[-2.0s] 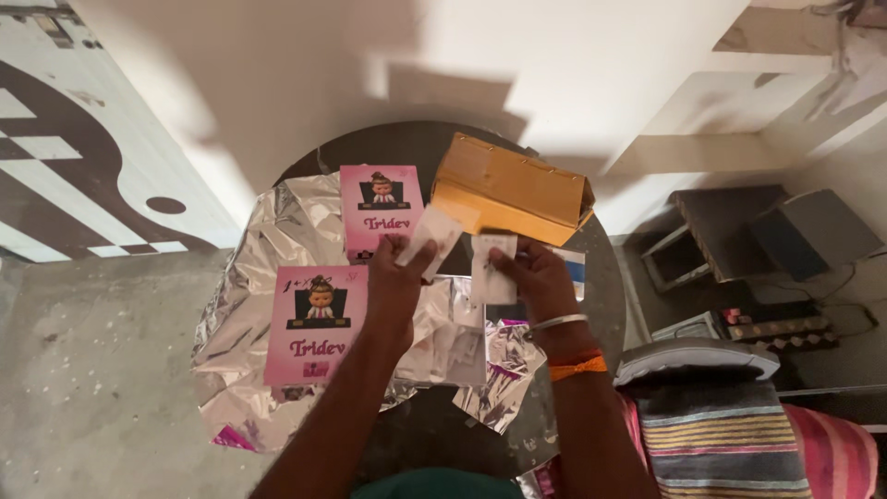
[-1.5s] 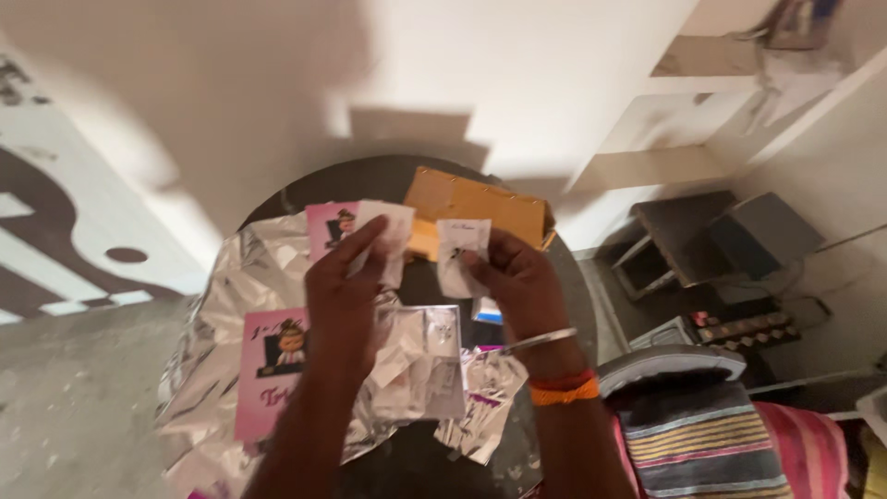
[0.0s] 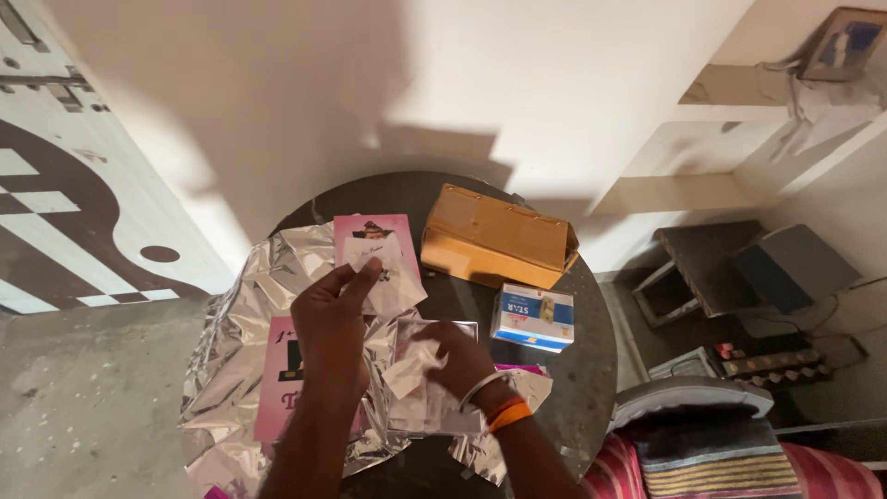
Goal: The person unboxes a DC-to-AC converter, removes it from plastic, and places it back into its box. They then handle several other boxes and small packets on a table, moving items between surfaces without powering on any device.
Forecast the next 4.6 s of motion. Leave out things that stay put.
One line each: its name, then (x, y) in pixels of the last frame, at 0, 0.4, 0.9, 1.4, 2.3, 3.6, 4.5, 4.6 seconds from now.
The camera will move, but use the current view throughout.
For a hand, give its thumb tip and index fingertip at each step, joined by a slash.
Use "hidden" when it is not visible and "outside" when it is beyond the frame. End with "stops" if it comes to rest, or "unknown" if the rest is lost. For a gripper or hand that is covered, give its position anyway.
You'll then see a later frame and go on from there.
bunch of small white packets: (389, 281) (397, 286) (408, 288) (411, 289) (410, 292) (426, 313) (441, 321) (441, 323)
small white packet with black dots: (378, 273) (388, 278) (400, 283) (402, 283) (402, 287) hidden hidden hidden
left hand: (373, 264)/(377, 276) (387, 269)/(390, 274) (397, 274)/(398, 277) (400, 275)/(401, 277) (399, 280)/(401, 284) (415, 300)/(419, 305) (445, 315)/(442, 319) (446, 316)/(443, 318)
right hand: (424, 373)/(416, 340) (439, 346)/(439, 335) (441, 354)/(446, 357) (477, 334)/(474, 334) (459, 341)/(474, 347) (496, 333)/(488, 305) stops

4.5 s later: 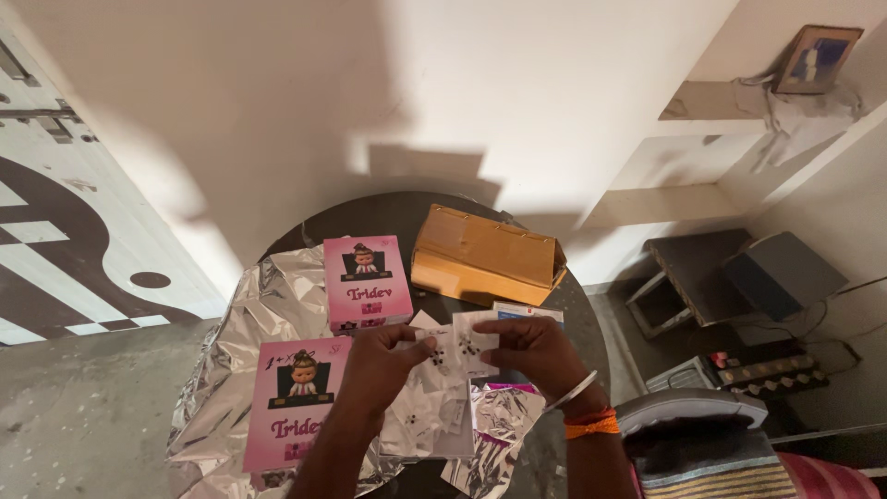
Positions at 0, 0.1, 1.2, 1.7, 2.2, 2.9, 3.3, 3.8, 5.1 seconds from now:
bunch of small white packets: (431, 349) (431, 351) (440, 347) (438, 348) (430, 343) (424, 342) (421, 344) (410, 354) (407, 346)
small white packet with black dots: (474, 344) (474, 345) (468, 354) (468, 355) (471, 341) (459, 355) (464, 371) hidden hidden
left hand: (434, 343)/(432, 346) (435, 343)/(432, 346) (458, 357)/(449, 349) (456, 355)/(448, 350) (441, 342)/(433, 348) (435, 338)/(436, 345) (422, 356)/(422, 336) (424, 351)/(425, 351) (417, 343)/(414, 340)
right hand: (486, 359)/(476, 330) (483, 364)/(474, 331) (479, 369)/(473, 335) (478, 375)/(469, 336) (479, 352)/(476, 327) (466, 350)/(478, 352) (473, 361)/(480, 364) (448, 350)/(437, 342) (489, 320)/(485, 307)

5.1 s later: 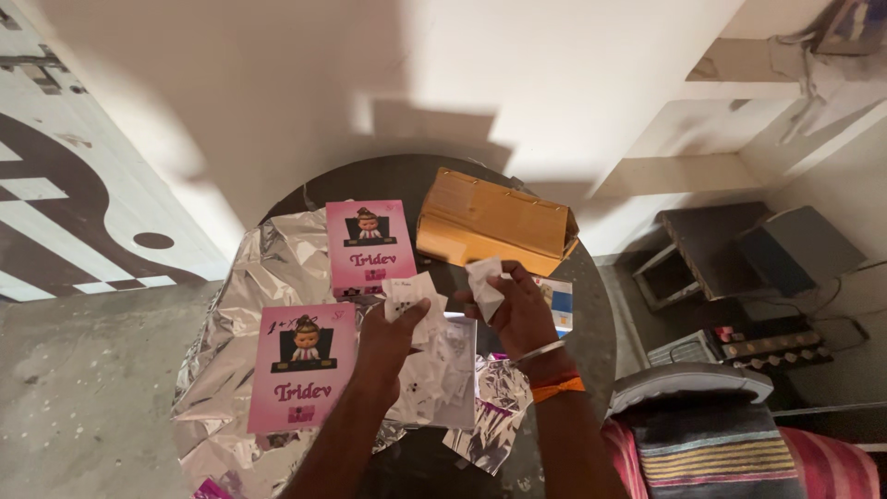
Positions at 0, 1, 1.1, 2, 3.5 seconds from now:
bunch of small white packets: (414, 305) (433, 278) (440, 267) (475, 167) (457, 229)
small translucent white packet: (485, 287) (507, 304) (512, 298) (568, 192) (504, 272)
left hand: (425, 303)/(422, 300) (454, 272)/(448, 267) (461, 263)/(457, 260) (478, 126)/(486, 141) (500, 238)/(482, 235)
right hand: (499, 283)/(495, 270) (490, 320)/(515, 235) (499, 318)/(519, 232) (551, 215)/(575, 127) (505, 273)/(492, 239)

